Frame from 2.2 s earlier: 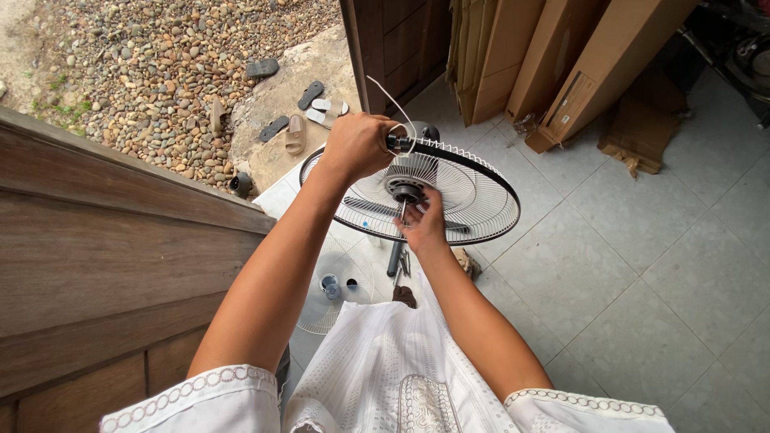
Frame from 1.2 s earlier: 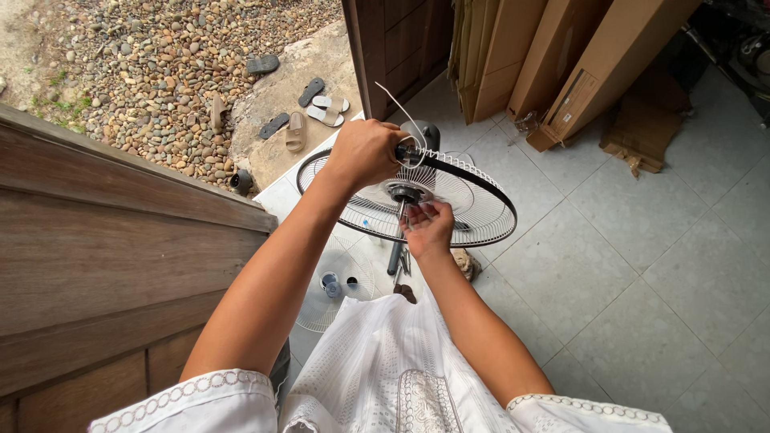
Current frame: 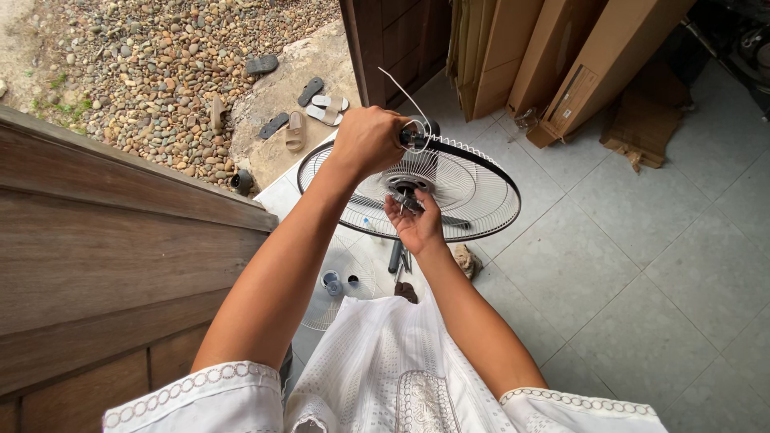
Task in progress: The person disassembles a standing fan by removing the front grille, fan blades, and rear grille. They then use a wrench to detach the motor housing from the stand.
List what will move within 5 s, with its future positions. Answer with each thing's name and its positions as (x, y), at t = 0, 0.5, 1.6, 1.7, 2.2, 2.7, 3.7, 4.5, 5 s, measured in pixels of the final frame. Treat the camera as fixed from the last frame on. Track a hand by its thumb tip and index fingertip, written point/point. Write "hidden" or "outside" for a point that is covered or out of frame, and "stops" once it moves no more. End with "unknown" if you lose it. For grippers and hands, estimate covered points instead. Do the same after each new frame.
white wire fan grille with black rim: (410, 190) (406, 220) (295, 319) (296, 313) (312, 289) (323, 286) (327, 281) stops
black plastic locking ring: (409, 200) (389, 240) (354, 307) (350, 303) (348, 281) (350, 281) (350, 263) stops
grey fan stand with motor housing: (416, 172) (416, 172) (416, 172) (416, 172) (416, 172) (416, 172) (416, 172) (416, 158) (399, 153)
left hand: (404, 132)/(403, 135) (397, 164)/(392, 167) (251, 311)/(251, 304) (249, 313)/(248, 307) (275, 309)/(273, 317) (291, 319)/(295, 318) (323, 241)/(307, 235) (447, 181)/(390, 156) (423, 167)/(413, 157)
right hand: (418, 190)/(402, 190) (390, 228)/(386, 235) (333, 323)/(351, 299) (330, 318)/(350, 293) (341, 293)/(349, 270) (350, 291)/(346, 274) (395, 256)/(395, 246) (457, 293)/(452, 289) (467, 307)/(462, 302)

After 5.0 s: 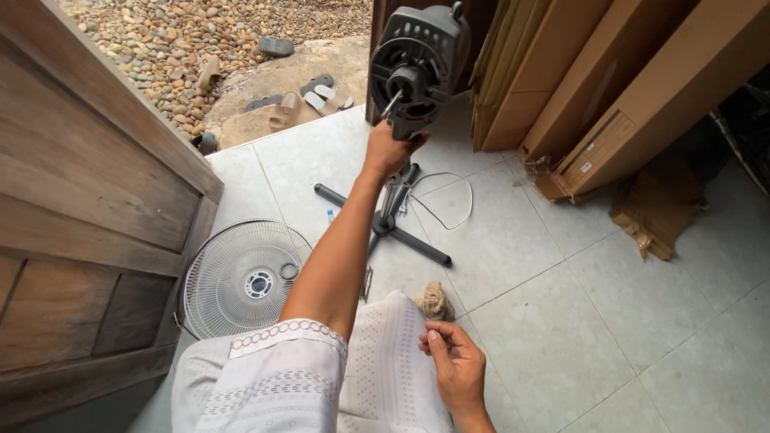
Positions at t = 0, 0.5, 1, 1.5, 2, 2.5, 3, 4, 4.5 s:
grey fan stand with motor housing: (403, 126) (409, 143) (416, 151) (422, 237) stops
black screwdriver handle: hidden hidden hidden hidden hidden hidden (400, 302) (379, 264) (416, 354)
metal screwdriver shaft: hidden hidden hidden (398, 298) (398, 298) (398, 298) (402, 292) (362, 257) (374, 329)
left hand: (428, 135)/(420, 122) (422, 150)/(418, 146) (433, 151)/(409, 129) (381, 245)/(368, 236) (333, 282)/(325, 278) (331, 268)/(321, 259) (339, 269)/(324, 254) (359, 253)/(365, 246) (356, 315)/(358, 301)
right hand: (432, 334)/(427, 326) (430, 333)/(426, 326) (432, 341)/(427, 333) (498, 352)/(494, 346) (417, 338)/(419, 333) (399, 319)/(403, 313) (400, 307)/(406, 304) (368, 266)/(367, 268) (410, 368)/(402, 359)

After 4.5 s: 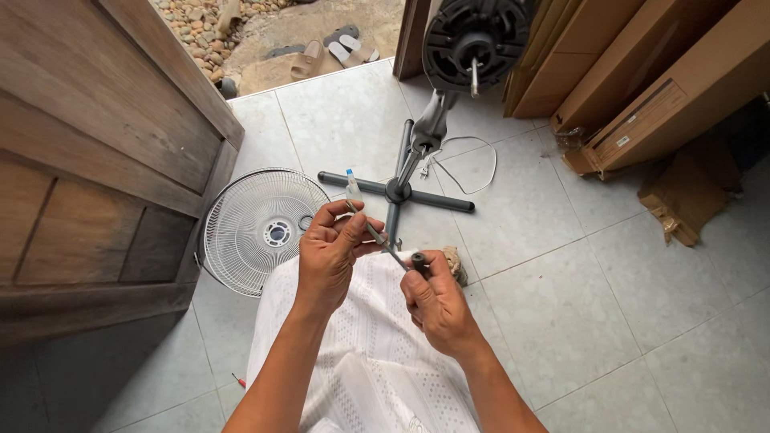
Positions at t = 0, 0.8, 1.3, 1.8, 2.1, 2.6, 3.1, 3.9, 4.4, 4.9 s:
black screwdriver handle: (420, 265) (439, 365) (441, 381) (459, 376) (471, 378) (477, 327) (466, 291) (449, 316) (475, 286) (462, 277)
metal screwdriver shaft: (377, 236) (374, 307) (376, 318) (407, 309) (420, 306) (456, 273) (450, 239) (431, 247) (418, 234) (413, 229)
left hand: (358, 217)/(360, 206) (342, 303)/(341, 284) (352, 321)/(349, 292) (395, 316)/(397, 276) (416, 298)/(409, 277) (460, 278)/(465, 273) (453, 243)/(463, 243) (424, 241)/(438, 229) (401, 221)/(411, 210) (402, 229)/(410, 216)
right hand: (413, 276)/(404, 270) (434, 375)/(429, 340) (443, 384)/(426, 361) (469, 375)/(445, 358) (459, 383)/(450, 347) (480, 326)/(466, 312) (474, 290)/(458, 278) (441, 308)/(448, 281) (508, 287)/(496, 272) (491, 300)/(488, 285)

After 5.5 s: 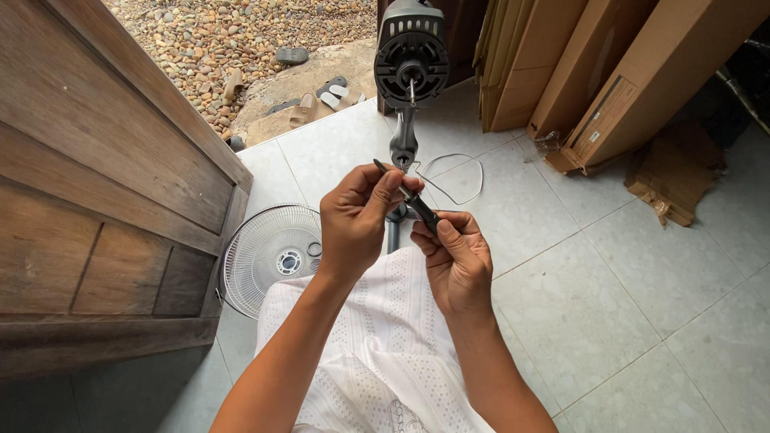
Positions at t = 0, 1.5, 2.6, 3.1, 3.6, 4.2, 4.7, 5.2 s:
black screwdriver handle: (426, 214) (429, 136) (426, 93) (434, 112) (415, 154) (409, 144) (408, 142) (415, 140)
metal screwdriver shaft: (392, 178) (428, 104) (422, 63) (433, 89) (416, 129) (413, 119) stops
left hand: (393, 177)/(403, 179) (424, 115)/(432, 125) outside (421, 1)/outside (402, 43)/(415, 28) (395, 66)/(409, 18) (415, 143)/(407, 159) (422, 144)/(416, 157)
right hand: (446, 220)/(442, 215) (431, 136)/(422, 144) (428, 77)/(417, 80) (442, 104)/(429, 106) (427, 136)/(415, 140) (422, 124)/(407, 128) (415, 118)/(411, 129) (417, 116)/(412, 123)

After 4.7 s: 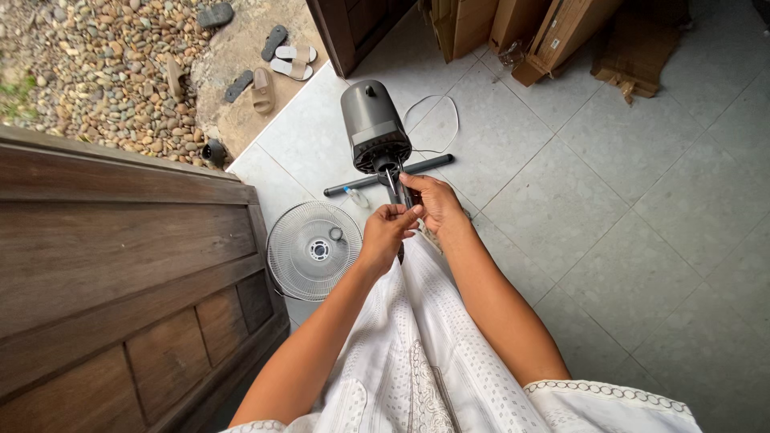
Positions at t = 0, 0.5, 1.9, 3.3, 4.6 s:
black screwdriver handle: (407, 198) (411, 190) (409, 194) (376, 218) (381, 203)
metal screwdriver shaft: (401, 172) (402, 167) (400, 167) (369, 195) (373, 178)
left hand: (416, 207)/(410, 212) (419, 200)/(417, 206) (413, 200)/(418, 199) (394, 235)/(383, 230) (361, 152)/(352, 148)
right hand: (405, 173)/(404, 180) (404, 165)/(401, 167) (404, 165)/(401, 170) (377, 216)/(367, 216) (378, 194)/(370, 198)

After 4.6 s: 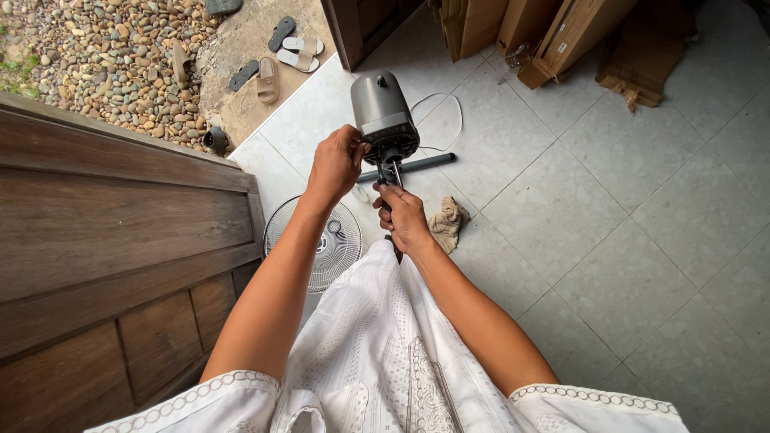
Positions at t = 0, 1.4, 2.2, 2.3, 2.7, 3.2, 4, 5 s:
left hand: (368, 144)/(358, 140) (387, 170)/(372, 184) (380, 170)/(379, 174) (382, 174)/(376, 179) (375, 179)/(373, 181) (381, 180)/(379, 191) (376, 173)/(381, 183) (383, 179)/(383, 182)
right hand: (383, 187)/(374, 191) (380, 180)/(386, 178) (381, 191)/(369, 195) (378, 193)/(371, 193) (376, 199)/(373, 199) (377, 198)/(375, 200) (380, 192)/(375, 196) (383, 206)/(376, 200)

